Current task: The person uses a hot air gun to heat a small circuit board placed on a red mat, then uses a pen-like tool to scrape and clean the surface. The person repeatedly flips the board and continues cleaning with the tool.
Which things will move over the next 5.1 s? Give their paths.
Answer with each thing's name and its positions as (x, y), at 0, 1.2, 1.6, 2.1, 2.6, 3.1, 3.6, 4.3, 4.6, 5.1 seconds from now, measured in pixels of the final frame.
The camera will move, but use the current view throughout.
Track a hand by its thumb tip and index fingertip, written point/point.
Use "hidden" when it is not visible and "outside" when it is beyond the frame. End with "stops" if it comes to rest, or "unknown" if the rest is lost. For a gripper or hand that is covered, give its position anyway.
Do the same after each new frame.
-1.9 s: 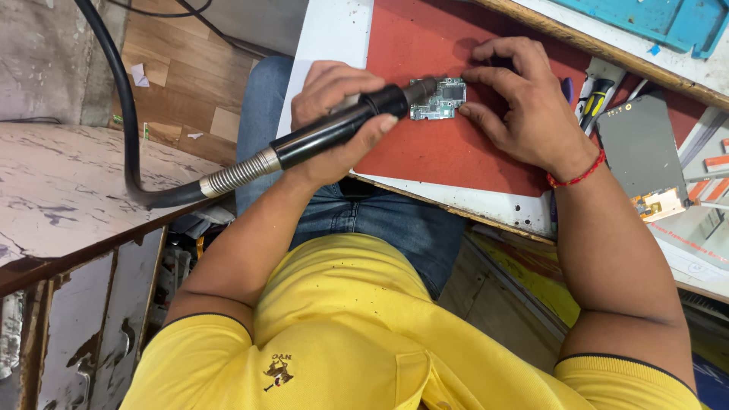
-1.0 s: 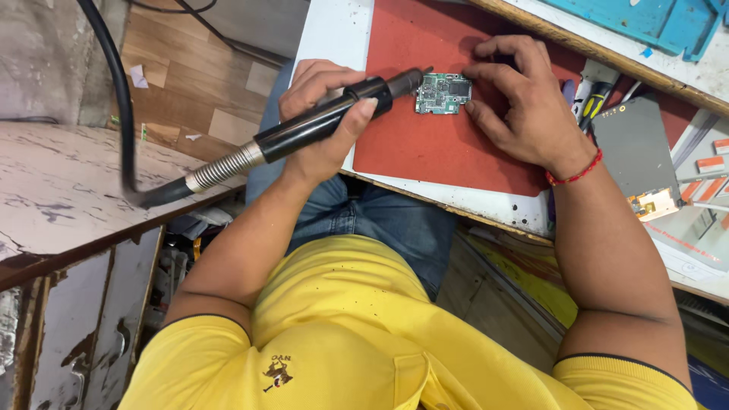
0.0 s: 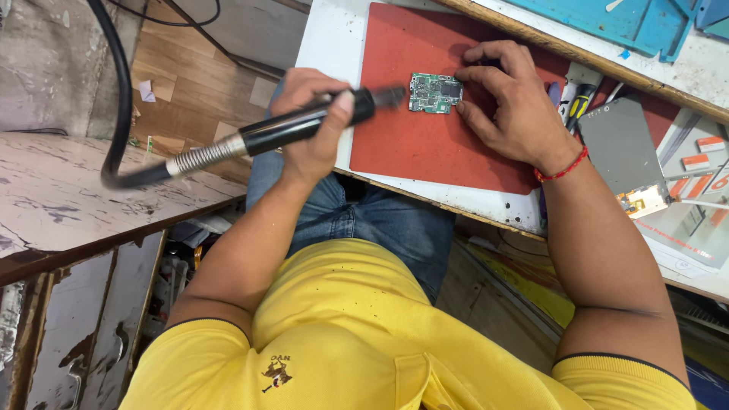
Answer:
black hot air gun: (303, 124) (312, 126) (302, 121) (335, 136) (334, 133) (343, 132) (325, 125) (330, 126) (338, 135) (330, 134)
left hand: (357, 104)/(351, 95) (364, 108)/(356, 92) (355, 99)/(343, 83) (383, 121)/(370, 95) (386, 120)/(373, 92) (394, 132)/(383, 100) (385, 122)/(375, 96) (388, 122)/(377, 95) (386, 118)/(374, 93) (381, 119)/(371, 97)

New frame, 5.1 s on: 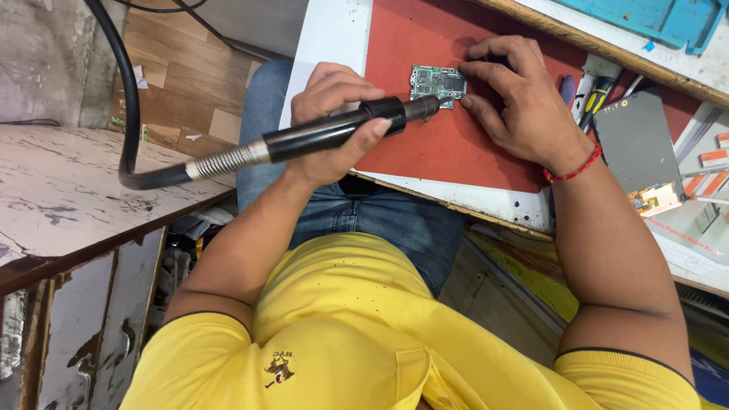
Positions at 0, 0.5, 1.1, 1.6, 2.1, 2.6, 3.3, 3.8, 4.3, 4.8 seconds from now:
black hot air gun: (333, 132) (321, 132) (324, 134) (323, 134) (311, 120) (314, 115) (307, 111) (330, 127) (336, 122) (331, 117)
left hand: (386, 117)/(375, 93) (373, 120)/(362, 94) (374, 116)/(365, 96) (371, 110)/(358, 86) (377, 114)/(368, 94) (374, 107)/(363, 86) (364, 93)/(349, 72) (379, 109)/(365, 83) (391, 112)/(376, 84) (392, 118)/(379, 89)

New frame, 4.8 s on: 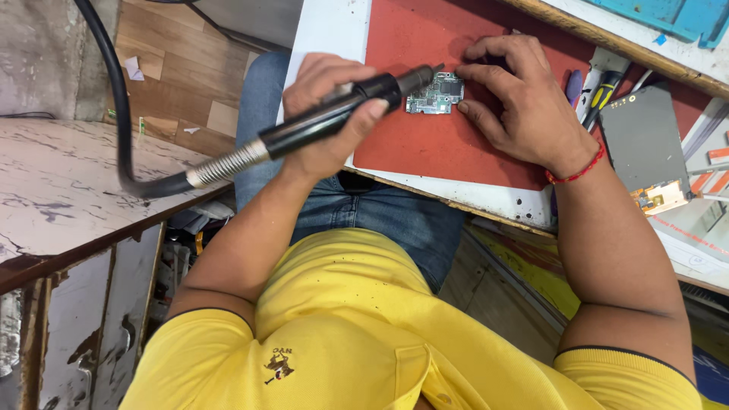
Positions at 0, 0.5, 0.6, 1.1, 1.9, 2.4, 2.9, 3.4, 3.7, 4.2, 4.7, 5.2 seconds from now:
black hot air gun: (328, 118) (321, 120) (336, 132) (338, 133) (335, 117) (327, 113) (342, 130) (323, 132) (326, 124) (342, 118) (321, 124) (322, 116)
small green circuit board: (435, 93) (437, 88) (435, 85) (436, 85) (437, 87) (436, 89) (436, 87) (444, 86) stops
left hand: (391, 120)/(377, 89) (387, 118)/(374, 89) (388, 117)/(373, 88) (390, 119)/(374, 87) (396, 117)/(382, 89) (393, 114)/(379, 86) (399, 130)/(385, 95) (374, 109)/(363, 91) (380, 116)/(371, 97) (394, 116)/(381, 87) (370, 109)/(362, 90) (383, 117)/(374, 93)

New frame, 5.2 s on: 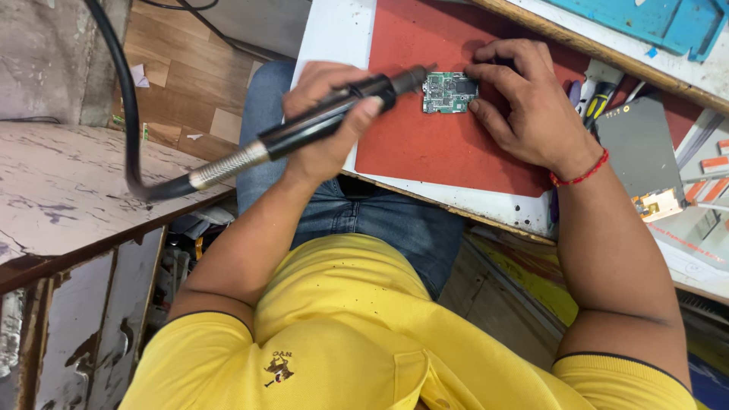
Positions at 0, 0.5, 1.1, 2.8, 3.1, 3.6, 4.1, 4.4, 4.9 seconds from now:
black hot air gun: (326, 118) (328, 111) (320, 129) outside stops
small green circuit board: (450, 92) (449, 92) (449, 92) (449, 92) (449, 92) (467, 92) stops
purple cleaning brush: (574, 95) (574, 95) (574, 95) (574, 95) (574, 95) (589, 145) (501, 115) (488, 107) (497, 92)
left hand: (387, 120)/(378, 97) (386, 102)/(368, 73) (378, 114)/(372, 103) outside (436, 109)/(434, 44) (454, 122)/(452, 73) (451, 126)/(450, 78) (448, 124)/(447, 77) (453, 121)/(452, 68)
right hand: (474, 107)/(471, 71) (474, 107)/(471, 70) (475, 107)/(471, 70) (472, 115)/(491, 76) (610, 74)/(619, 76) (583, 158)/(590, 156) (506, 150)/(506, 111) (495, 154)/(486, 106) (500, 145)/(499, 92)

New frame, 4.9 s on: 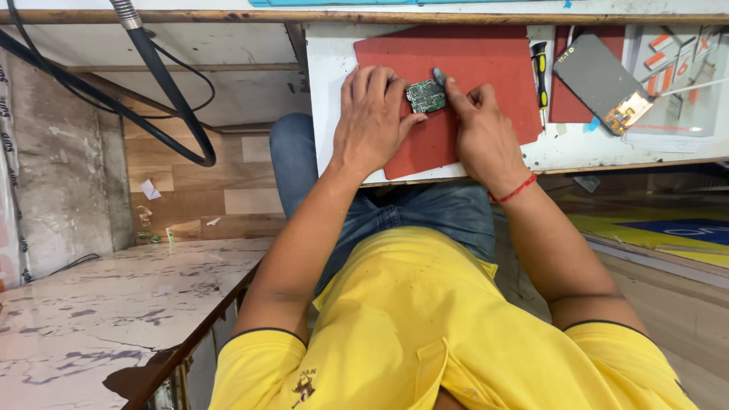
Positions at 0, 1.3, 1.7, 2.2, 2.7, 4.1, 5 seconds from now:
small green circuit board: (425, 96) (428, 106) (429, 97) (432, 99) (432, 95) (437, 91) (422, 80)
purple cleaning brush: (445, 85) (447, 116) (456, 80) (456, 84) (453, 106) (433, 98) (426, 96)
right hand: (468, 122)/(447, 84) (478, 138)/(443, 106) (481, 120)/(461, 83) (483, 130)/(462, 92) (479, 136)/(448, 105) (458, 122)/(433, 94) (455, 125)/(429, 94)

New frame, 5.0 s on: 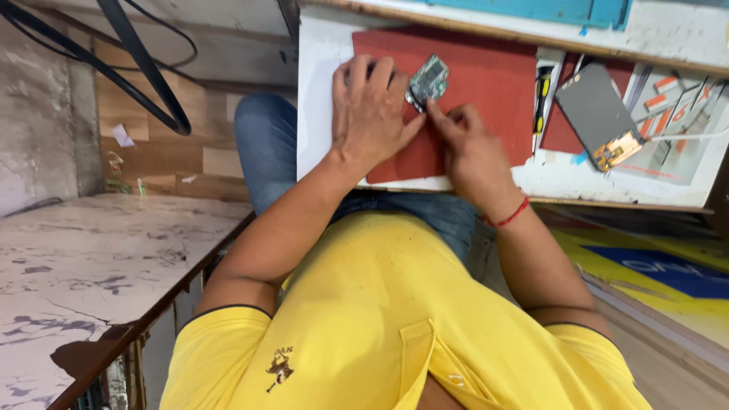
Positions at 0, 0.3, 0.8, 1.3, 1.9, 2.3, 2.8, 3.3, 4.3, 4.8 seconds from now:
small green circuit board: (427, 82) (427, 101) (424, 109) (420, 109) (424, 95) (424, 89) (423, 103) (424, 100) stops
purple cleaning brush: (428, 104) (425, 111) (441, 102) (446, 95) (421, 110) (425, 112) (429, 114) (417, 113) (421, 110) (432, 107)
left hand: (425, 119)/(402, 86) (413, 127)/(400, 91) (410, 134)/(401, 97) (410, 134)/(396, 97) (409, 125)/(401, 87) (409, 126)/(401, 87) (411, 130)/(399, 92) (414, 125)/(402, 83) stops
right hand: (453, 138)/(431, 103) (451, 143)/(428, 110) (463, 146)/(443, 112) (459, 142)/(446, 104) (453, 148)/(427, 109) (462, 144)/(442, 105) (455, 138)/(424, 102) (444, 134)/(426, 98) (459, 137)/(435, 99) (453, 131)/(437, 94)

